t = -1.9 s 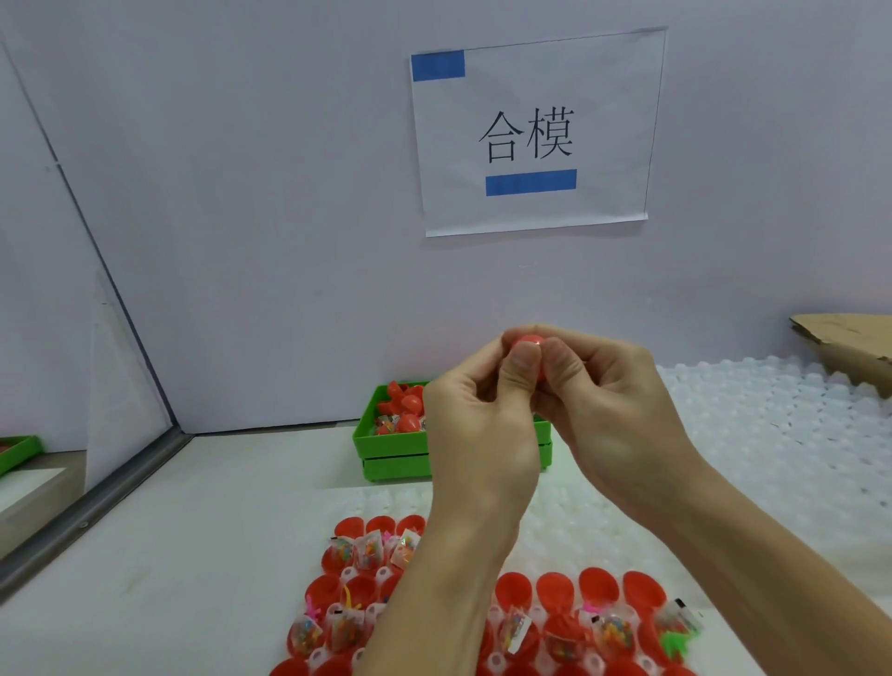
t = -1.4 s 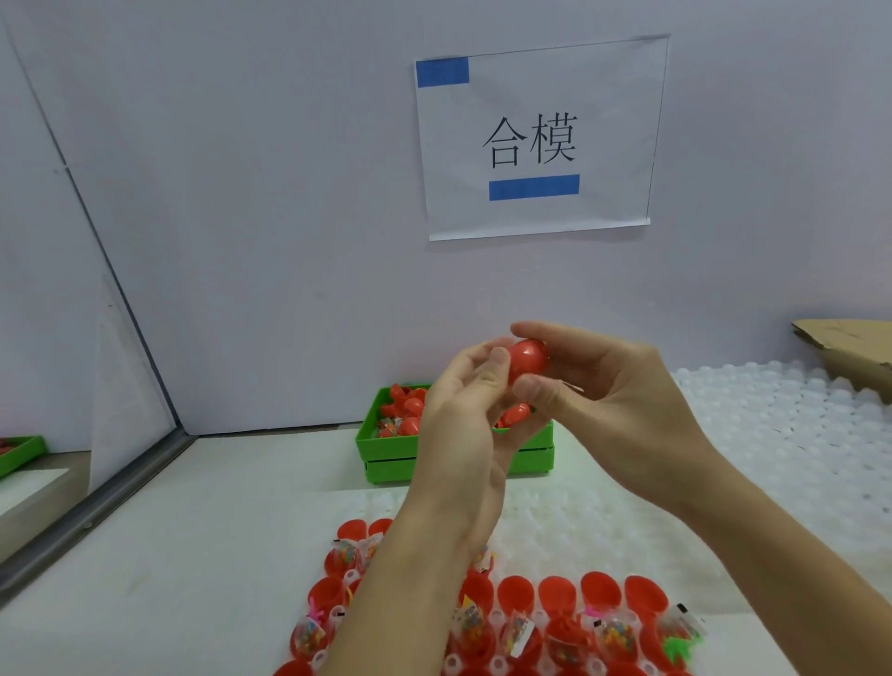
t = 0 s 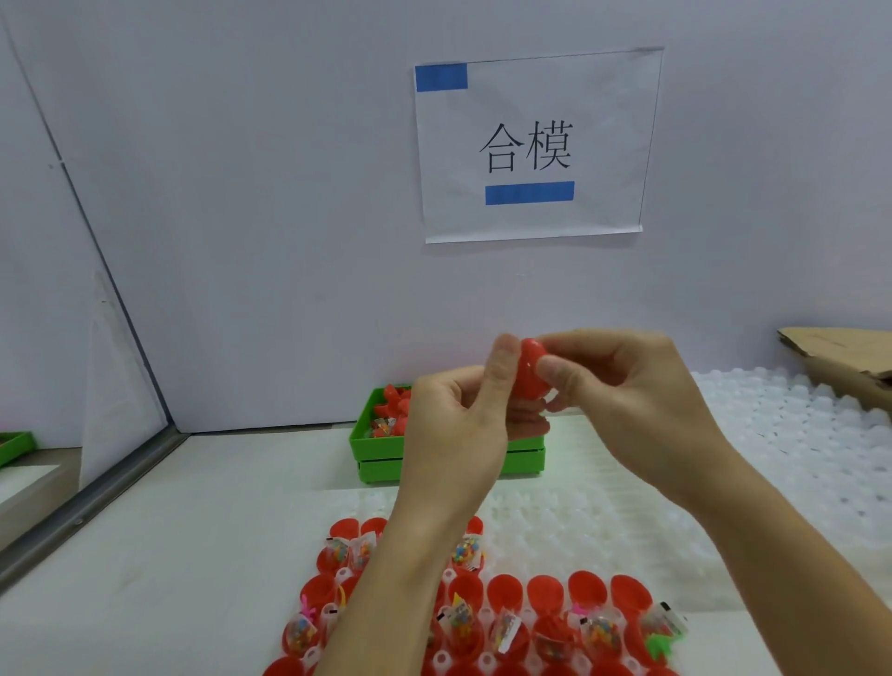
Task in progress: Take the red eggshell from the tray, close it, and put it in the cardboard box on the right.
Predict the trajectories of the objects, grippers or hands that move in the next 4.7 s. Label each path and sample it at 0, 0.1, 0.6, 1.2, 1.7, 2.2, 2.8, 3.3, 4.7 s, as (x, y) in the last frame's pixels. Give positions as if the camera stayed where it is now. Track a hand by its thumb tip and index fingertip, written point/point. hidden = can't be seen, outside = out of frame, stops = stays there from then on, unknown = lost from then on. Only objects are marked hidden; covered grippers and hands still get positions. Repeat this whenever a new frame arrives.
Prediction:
red plastic eggshell: (531, 369) (546, 366) (522, 384) (511, 366) (499, 364) (528, 366) (618, 376) (786, 324) hidden
left hand: (518, 340)/(551, 386) (520, 349)/(539, 380) (554, 406)/(529, 344) (536, 385)/(522, 337) (527, 376)/(493, 334) (540, 387)/(526, 331) (607, 410)/(579, 350) (709, 453)/(721, 432) (463, 386)/(473, 395)
right hand: (533, 361)/(517, 351) (554, 348)/(530, 359) (529, 367)/(523, 358) (541, 366)/(506, 360) (545, 354)/(512, 354) (537, 362)/(513, 366) (620, 367)/(600, 385) (791, 321)/(770, 327) (470, 506)/(465, 512)

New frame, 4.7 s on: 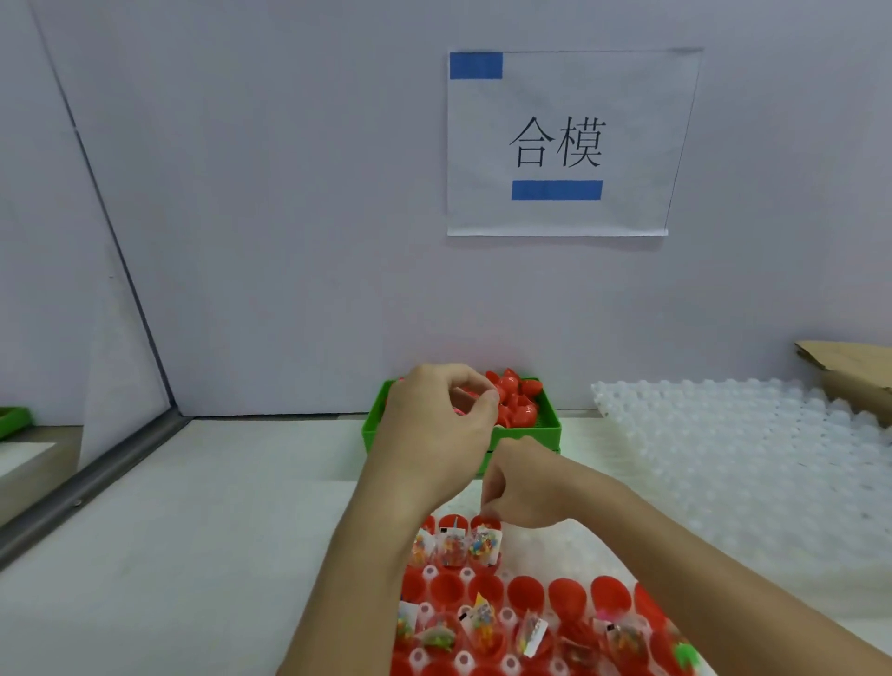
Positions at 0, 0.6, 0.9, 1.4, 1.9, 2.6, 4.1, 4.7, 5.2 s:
red plastic eggshell: (485, 541) (576, 508) (586, 497) (581, 475) (579, 521) (595, 568) (586, 573) (587, 575) (592, 579)
left hand: (495, 382)/(505, 391) (535, 475)/(573, 436) (636, 556)/(595, 455) (600, 503)/(578, 462) (606, 553)/(570, 496) (636, 613)/(595, 550) (617, 597)/(602, 572) (606, 606)/(610, 568) (607, 615)/(608, 593)
right hand: (487, 504)/(481, 510) (598, 481)/(602, 486) (614, 473)/(618, 482) (608, 462)/(604, 474) (629, 524)/(623, 508) (619, 548)/(614, 554) (603, 585)/(601, 597) stops

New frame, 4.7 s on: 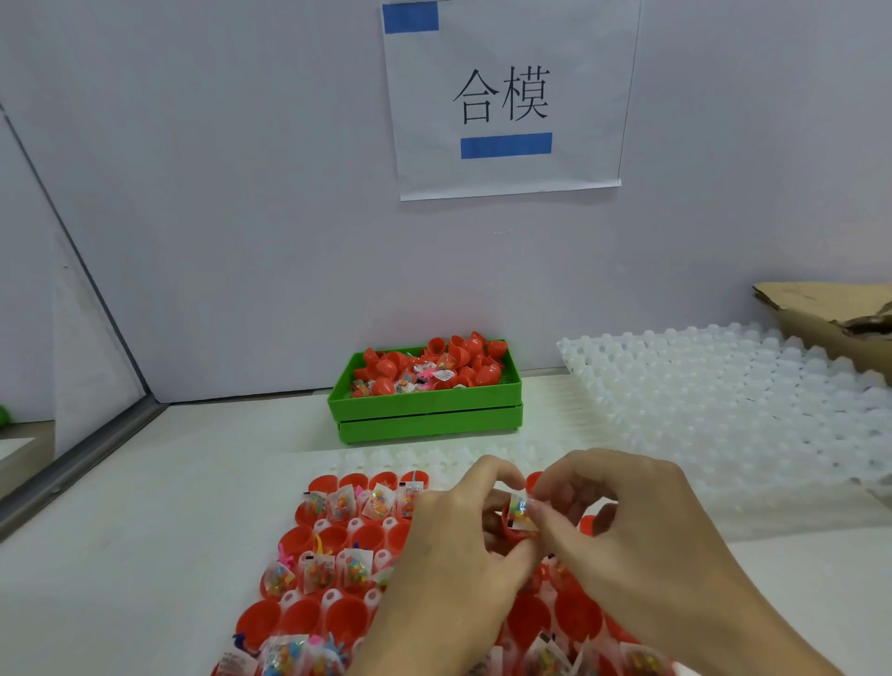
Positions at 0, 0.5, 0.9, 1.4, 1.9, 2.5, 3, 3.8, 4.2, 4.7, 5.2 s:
red plastic eggshell: (521, 507) (526, 511) (526, 501) (531, 490) (529, 479) (536, 461) (544, 480) (537, 479) (523, 490) (533, 476) (529, 474)
left hand: (540, 534)/(541, 498) (543, 543)/(538, 521) (542, 532)/(546, 501) (556, 515)/(551, 493) (547, 508)/(539, 504) (537, 497)/(529, 484) (538, 496)/(537, 479) (520, 485)/(536, 461) (521, 492)/(520, 484) (531, 495)/(528, 447) (534, 489)/(527, 445)
right hand: (528, 516)/(532, 523) (532, 512)/(530, 519) (520, 506)/(515, 512) (528, 503)/(524, 488) (530, 480)/(525, 490) (588, 425)/(548, 436) (549, 507)/(534, 453) (536, 501)/(526, 454) (524, 519)/(509, 470) (529, 501)/(524, 452) (540, 499)/(527, 446)

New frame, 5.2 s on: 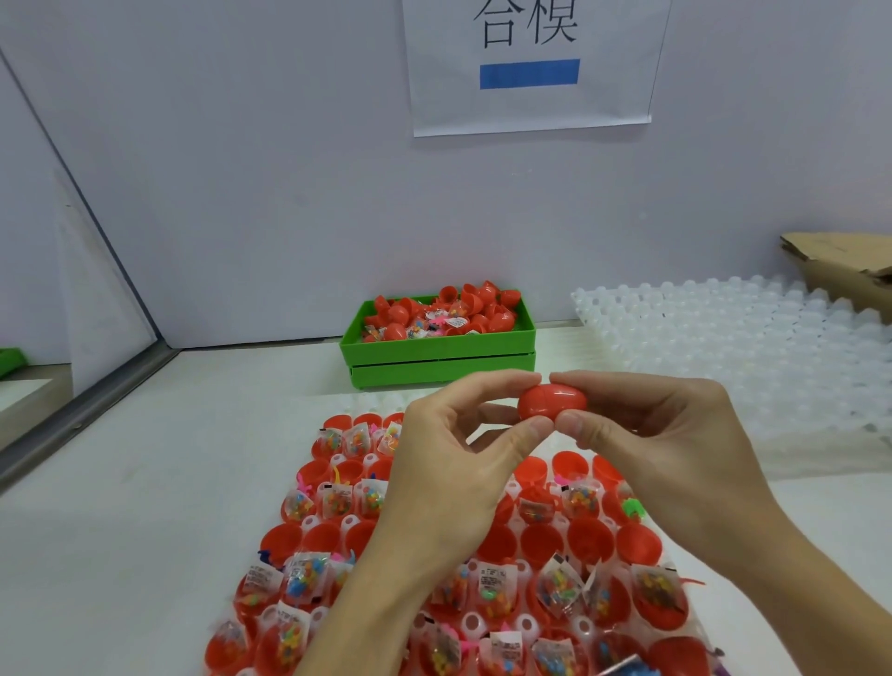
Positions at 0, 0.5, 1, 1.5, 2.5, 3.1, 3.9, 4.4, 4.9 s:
red plastic eggshell: (552, 404) (548, 402) (549, 406) (545, 414) (552, 420) (558, 416) (553, 420) (549, 430) (537, 406)
left hand: (555, 420)/(550, 376) (549, 412)/(545, 372) (559, 418)/(551, 371) (544, 433)/(553, 391) (544, 441)/(559, 408) (564, 438)/(563, 388) (540, 433)/(568, 399) (527, 443)/(558, 409) (558, 422)/(584, 373)
right hand: (563, 426)/(551, 377) (566, 411)/(556, 375) (556, 411)/(552, 381) (550, 419)/(544, 390) (560, 428)/(552, 391) (564, 426)/(559, 396) (562, 431)/(554, 398) (563, 437)/(541, 406) (535, 420)/(508, 393)

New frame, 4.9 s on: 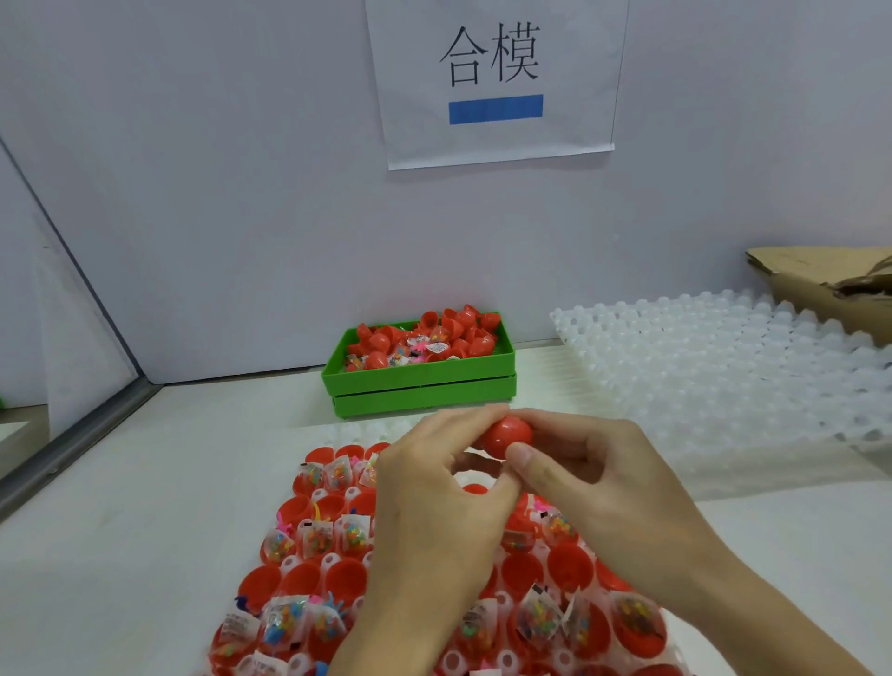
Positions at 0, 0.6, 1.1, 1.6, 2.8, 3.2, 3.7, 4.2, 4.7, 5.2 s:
red plastic eggshell: (507, 436) (525, 438) (532, 449) (534, 441) (522, 459) (512, 440) (519, 444) (510, 437) (452, 405) (451, 416)
left hand: (529, 450)/(549, 403) (534, 440)/(528, 397) (536, 455)/(543, 407) (546, 449)/(528, 435) (497, 472)/(520, 441) (507, 459)/(519, 418) (514, 463)/(522, 440) (524, 436)/(527, 415) (426, 399)/(499, 407) (488, 421)/(450, 403)
right hand: (507, 450)/(479, 424) (507, 470)/(490, 412) (513, 479)/(488, 426) (501, 479)/(506, 422) (534, 461)/(514, 442) (523, 447)/(515, 428) (529, 446)/(522, 437) (528, 427)/(518, 411) (561, 398)/(531, 398) (543, 416)/(516, 417)

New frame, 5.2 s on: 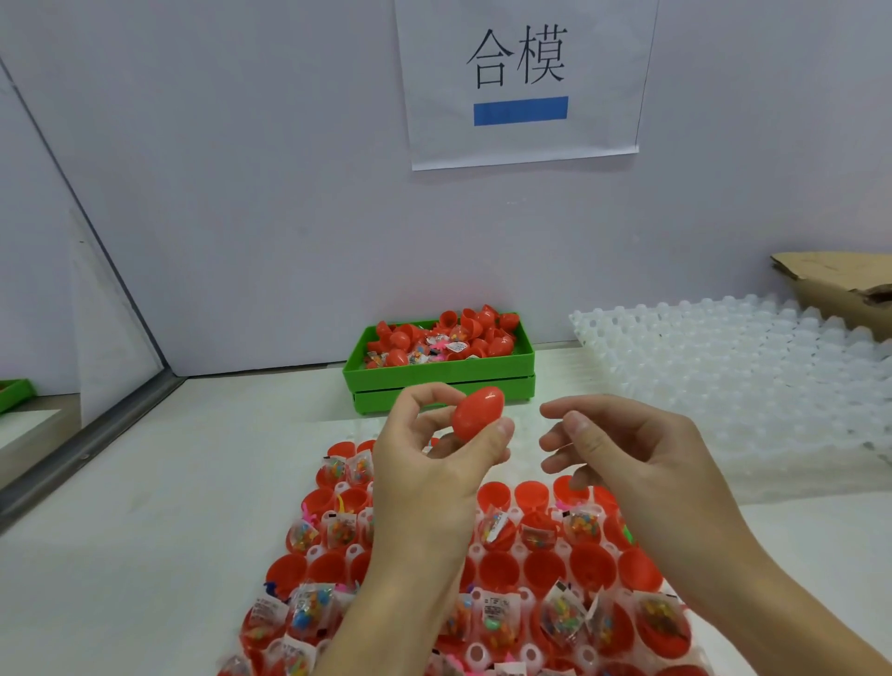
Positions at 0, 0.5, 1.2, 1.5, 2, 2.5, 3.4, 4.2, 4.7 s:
red plastic eggshell: (478, 413) (530, 444) (540, 433) (539, 451) (537, 434) (555, 429) (540, 437) (465, 412) (559, 404)
left hand: (514, 419)/(477, 401) (580, 476)/(551, 405) (552, 456)/(551, 397) (531, 468)/(554, 417) (550, 429)/(563, 421) (563, 411)/(579, 404) (566, 436)/(595, 432) (457, 401)/(481, 403) (531, 404)/(531, 408)
right hand: (568, 416)/(542, 416) (537, 443)/(526, 424) (535, 456)/(529, 415) (552, 427)/(513, 438) (545, 458)/(516, 414) (560, 404)/(521, 399) (568, 431)/(517, 411) (547, 426)/(525, 418) (542, 414)/(542, 373)

